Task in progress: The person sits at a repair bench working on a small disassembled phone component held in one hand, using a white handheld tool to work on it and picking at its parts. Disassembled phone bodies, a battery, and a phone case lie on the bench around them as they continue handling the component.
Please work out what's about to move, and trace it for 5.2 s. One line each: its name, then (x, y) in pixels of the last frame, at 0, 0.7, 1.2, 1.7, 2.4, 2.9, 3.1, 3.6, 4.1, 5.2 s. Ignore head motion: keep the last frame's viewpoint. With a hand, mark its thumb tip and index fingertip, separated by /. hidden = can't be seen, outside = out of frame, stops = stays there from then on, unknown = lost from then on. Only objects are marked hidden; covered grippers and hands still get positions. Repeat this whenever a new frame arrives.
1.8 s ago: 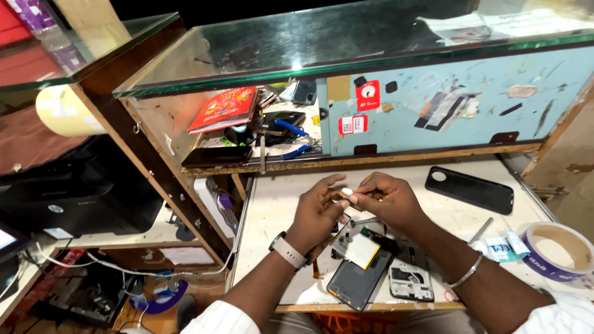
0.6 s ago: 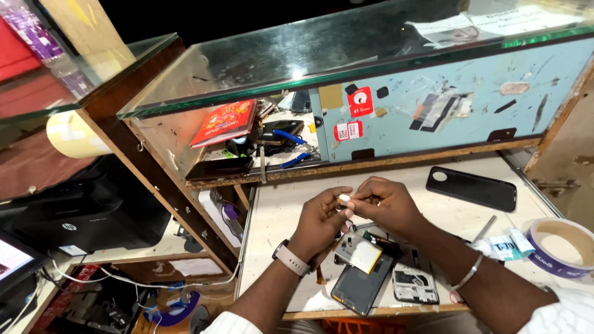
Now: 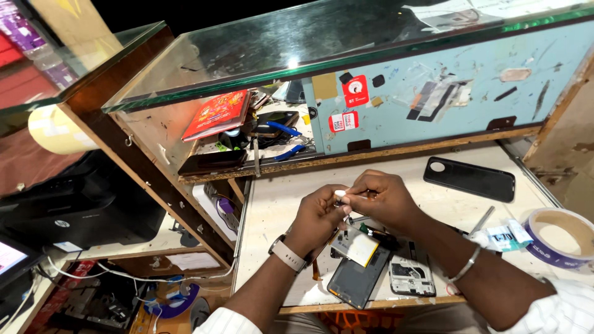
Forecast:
white and orange toothbrush: (343, 194) (350, 195) (348, 197) (350, 195) (349, 197) (351, 187) (350, 184) (377, 183) (377, 183) hidden
small phone circuit board: (338, 200) (341, 201) (343, 204) (340, 200) (342, 205) (342, 193) (340, 189) (342, 185) (341, 187) hidden
left hand: (347, 206)/(349, 191) (350, 206)/(352, 195) (353, 208)/(354, 196) (347, 204)/(348, 195) (350, 205)/(351, 194) (346, 195)/(347, 185) (349, 194)/(350, 185) (343, 186)/(344, 181) (342, 185)/(343, 182) (244, 88)/(242, 82)
right hand: (350, 200)/(350, 197) (353, 206)/(354, 200) (354, 204)/(354, 200) (355, 205)/(355, 200) (355, 203)/(356, 198) (356, 195)/(358, 192) (354, 193)/(355, 192) outside (367, 148)/(370, 140) (499, 175)/(312, 33)

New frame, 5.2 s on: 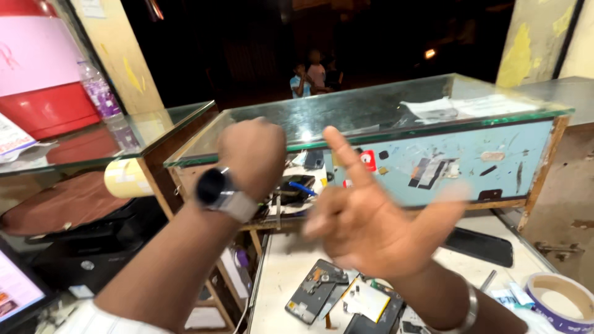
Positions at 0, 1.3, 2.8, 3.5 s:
left hand: (272, 158)/(270, 153) (341, 248)/(339, 244) stops
right hand: (447, 219)/(329, 128) (355, 248)/(354, 244) (355, 247)/(355, 241) (357, 247)/(356, 233)

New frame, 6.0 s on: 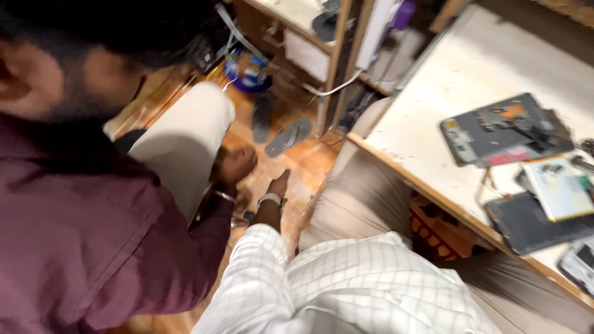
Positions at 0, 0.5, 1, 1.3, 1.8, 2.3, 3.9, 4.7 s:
small phone circuit board: hidden (571, 150) (564, 150) (566, 150) (544, 138) (546, 138) (576, 172) outside
left hand: (294, 160)/(290, 177) (311, 165)/(309, 186) (306, 162)/(307, 189) (299, 163)/(301, 179) (289, 155)/(284, 151) (290, 121)/(291, 115) (563, 168)/(565, 152) outside

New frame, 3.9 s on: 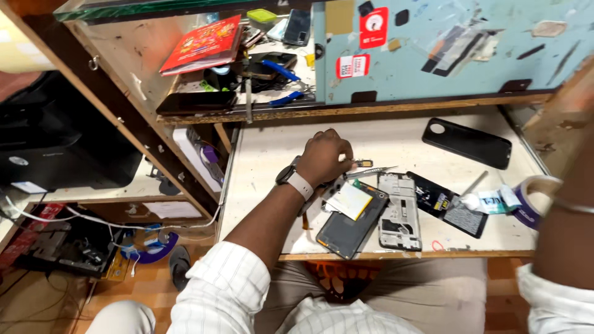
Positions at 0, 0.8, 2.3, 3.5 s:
white and orange toothbrush: hidden (353, 134) (364, 131) (390, 130)
small phone circuit board: (361, 163) (345, 139) (348, 133) (345, 145)
left hand: (353, 166)/(347, 157) (345, 141)/(341, 112) (348, 139)/(345, 115) (349, 137)/(347, 127)
right hand: (532, 32)/(533, 26) (358, 140)/(360, 137) (365, 140)/(372, 138) (382, 131)/(384, 121)

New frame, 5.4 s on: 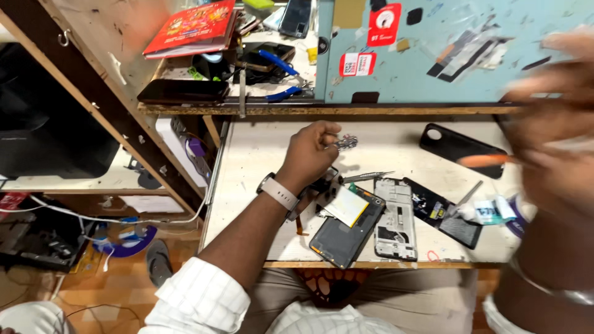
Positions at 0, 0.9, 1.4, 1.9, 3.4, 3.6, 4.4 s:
white and orange toothbrush: (492, 160) (418, 104) (394, 86) (348, 133) (341, 144) (340, 147) (355, 123)
small phone circuit board: (346, 142) (346, 141) (340, 143) (330, 135) (339, 127) (339, 128) (341, 133)
left hand: (333, 147)/(337, 129) (334, 147)/(335, 128) (331, 149)/(335, 138) (324, 146)/(330, 138) (324, 122)/(337, 124) (329, 123)/(337, 126) (336, 137)/(344, 128)
right hand: (487, 158)/(513, 92) outside (395, 86)/(396, 95) (353, 140)/(354, 129) (346, 147)/(346, 139) (343, 154)/(342, 146) (358, 132)/(361, 126)

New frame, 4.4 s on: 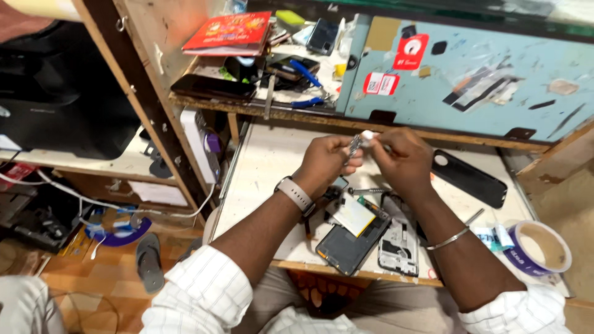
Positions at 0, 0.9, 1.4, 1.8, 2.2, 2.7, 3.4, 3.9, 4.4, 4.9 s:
white and orange toothbrush: (371, 136) (377, 154) (380, 162) (396, 147) (402, 144) (369, 145) (378, 151) (378, 154) (376, 136) (368, 140)
small phone circuit board: (355, 146) (339, 153) (344, 165) (364, 145) (360, 150) (359, 149) stops
left hand: (349, 148)/(358, 141) (339, 139)/(346, 151) (345, 132)/(368, 160) (359, 149)/(358, 147) (360, 152)/(356, 147) (357, 151)/(357, 146) (355, 152)/(352, 151) (357, 154)/(353, 153) (357, 151)/(350, 149) (354, 151)/(347, 149)
right hand: (373, 145)/(376, 140) (371, 156)/(374, 147) (354, 167)/(359, 148) (374, 149)/(385, 142) (388, 139)/(400, 137) (371, 154)/(371, 145) (368, 154)/(368, 146) (368, 155)/(368, 148) (375, 146)/(376, 138) (372, 149)/(372, 142)

